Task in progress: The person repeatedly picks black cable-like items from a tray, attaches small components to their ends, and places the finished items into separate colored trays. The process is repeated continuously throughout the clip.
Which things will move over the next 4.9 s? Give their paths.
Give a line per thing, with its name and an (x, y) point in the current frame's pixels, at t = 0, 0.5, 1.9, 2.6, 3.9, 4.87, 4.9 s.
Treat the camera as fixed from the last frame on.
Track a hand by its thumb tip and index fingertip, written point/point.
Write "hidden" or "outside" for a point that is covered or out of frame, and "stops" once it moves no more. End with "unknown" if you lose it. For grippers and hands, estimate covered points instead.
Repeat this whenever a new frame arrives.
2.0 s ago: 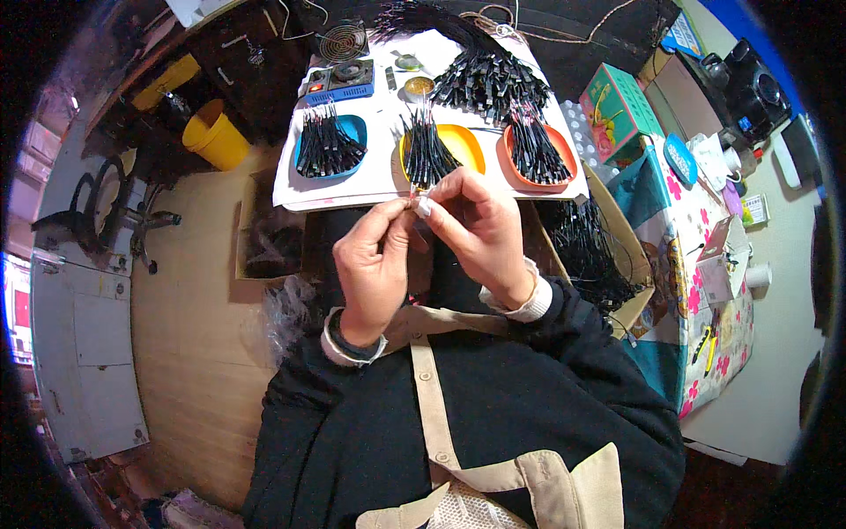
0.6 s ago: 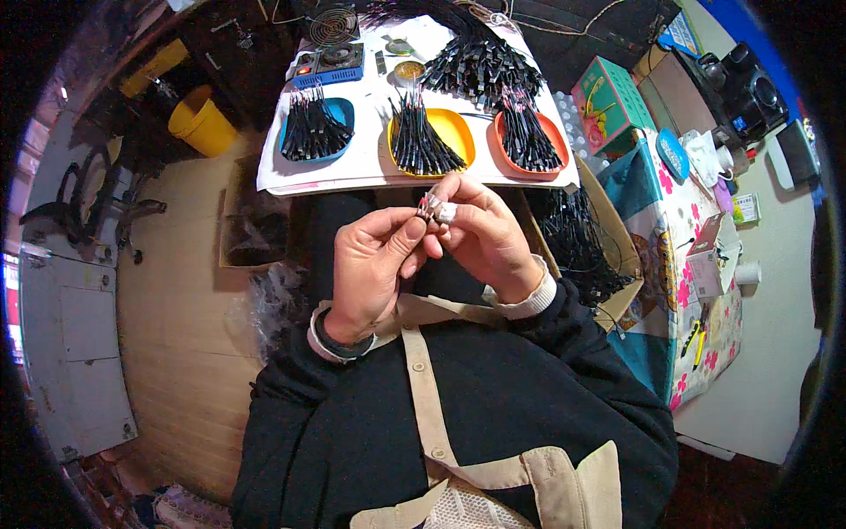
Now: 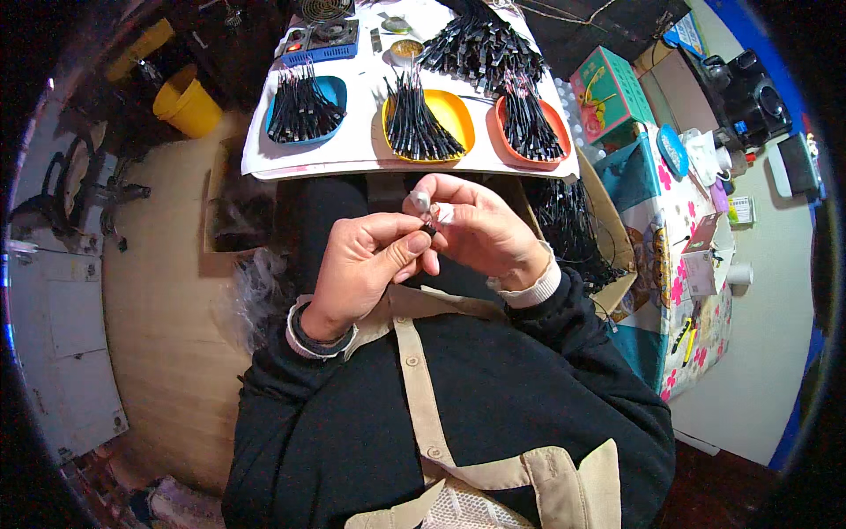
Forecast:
bunch of joined black cables: (426, 231) (416, 217) (426, 243) (430, 274) (411, 281) (429, 277) (429, 278)
left hand: (424, 236)/(440, 237) (411, 224)/(423, 228) (420, 247)/(424, 239) (422, 277)/(431, 279) (400, 262)/(416, 254) (419, 269)/(432, 266) (420, 271)/(435, 269)
right hand: (441, 205)/(421, 205) (442, 186)/(438, 196) (460, 249)/(464, 227) (459, 274)/(447, 246) (454, 260)/(449, 236) (448, 269)/(446, 255) (447, 272)/(446, 260)

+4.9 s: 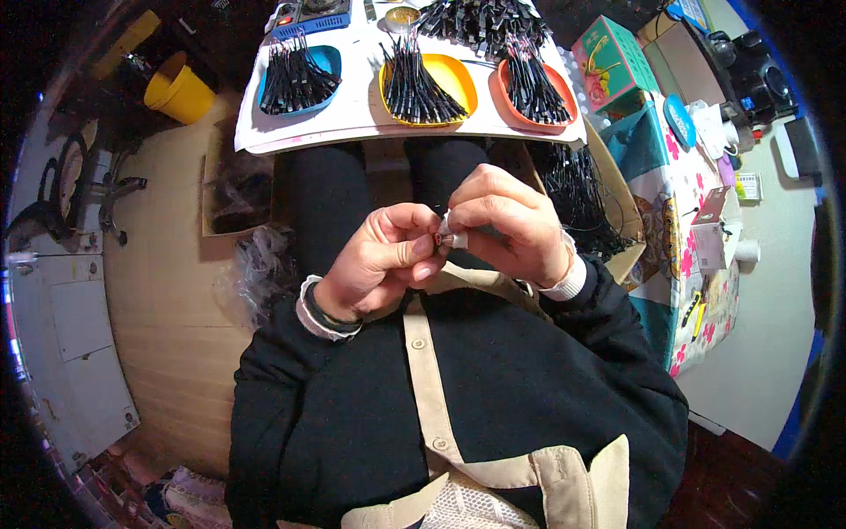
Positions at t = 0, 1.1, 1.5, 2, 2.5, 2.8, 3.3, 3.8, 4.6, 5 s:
bunch of joined black cables: (435, 243) (349, 64) (320, 120) (312, 128) (295, 130) (262, 125) (263, 138) (266, 93) (667, 136) hidden
left hand: (425, 236)/(441, 234) (347, 43)/(351, 38) (389, 20)/(392, 15) (391, 28)/(392, 24) (332, 7)/(330, 1) (302, 9)/(301, 5) (309, 8)/(308, 6) outside (297, 117)/(301, 109) (294, 63)/(281, 70)
right hand: (455, 237)/(453, 223) (445, 179)/(441, 169) (409, 212)/(409, 211) (408, 218)/(406, 213) (408, 214)/(408, 212) (405, 217)/(406, 213) (405, 215)/(407, 213) (416, 178)/(413, 176) (653, 153)/(646, 168) (615, 151)/(615, 157)

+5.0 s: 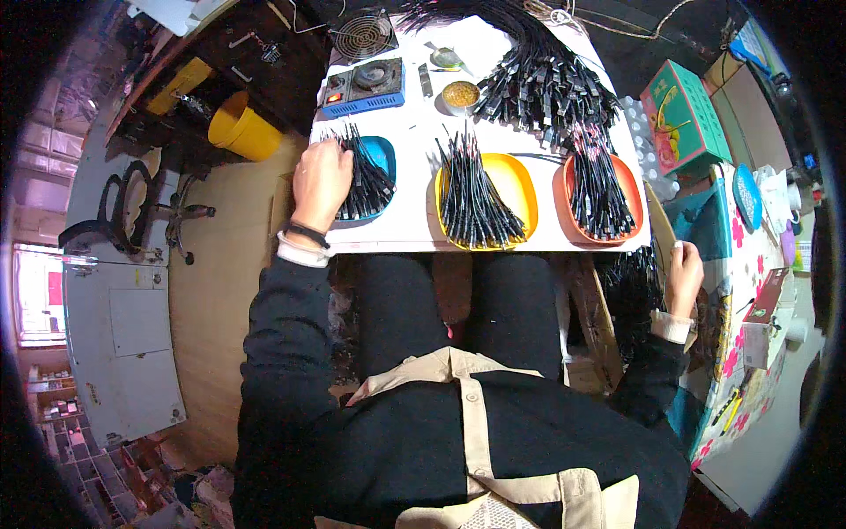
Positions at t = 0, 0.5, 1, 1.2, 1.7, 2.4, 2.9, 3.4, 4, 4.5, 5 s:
short black cable with silver plug: hidden (332, 174) (355, 189) (383, 230) (424, 299) (435, 324) (435, 340) (461, 355) (467, 371) (467, 354) (477, 348)
short black cable with ribbed plug: hidden hidden (479, 174) (497, 180) (456, 305) (451, 330) (445, 336) (464, 355) (469, 371) (470, 355) (479, 349)
left hand: (349, 151)/(337, 157) (338, 152)/(336, 157) (355, 207)/(368, 202) (380, 230)/(394, 227) (421, 296)/(430, 286) (427, 327)/(432, 313) (440, 342)/(436, 328) (463, 355)/(470, 339) (465, 364)/(479, 355) (465, 352)/(478, 343) (473, 350)/(479, 335)
right hand: (679, 241)/(679, 245) (505, 185)/(514, 186) (479, 168)/(493, 172) (492, 161)/(502, 165) (456, 316)/(467, 301) (457, 338)/(466, 326) (455, 349)/(464, 335) (483, 354)/(483, 343) (491, 362)/(483, 349) (480, 352)/(486, 345) (491, 344)/(488, 330)

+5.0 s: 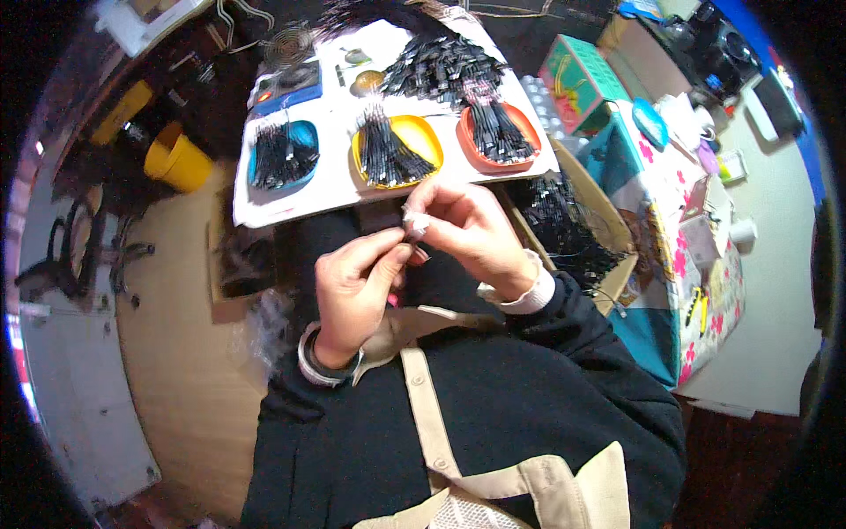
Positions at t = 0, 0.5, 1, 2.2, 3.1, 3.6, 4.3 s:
short black cable with silver plug: (406, 242) (411, 218) (411, 218) (388, 218) (405, 223) (387, 217) (429, 238)
short black cable with ribbed plug: (408, 242) (414, 218) (414, 219) (391, 218) (408, 223) (390, 218) (432, 238)
short black cable with pink wire tips: hidden hidden (512, 122) (401, 222) (411, 219) (393, 215) (434, 234)
left hand: (404, 249)/(407, 234) (413, 217)/(422, 212) (413, 219)/(422, 215) (385, 213)/(396, 196) (403, 223)/(416, 214) (386, 224)/(389, 223) (427, 239)/(436, 238)
right hand: (416, 225)/(412, 219) (515, 109)/(520, 112) (506, 110)/(514, 112) (403, 231)/(414, 216) (423, 213)/(419, 203) (411, 222)/(411, 228) (688, 294)/(695, 306)

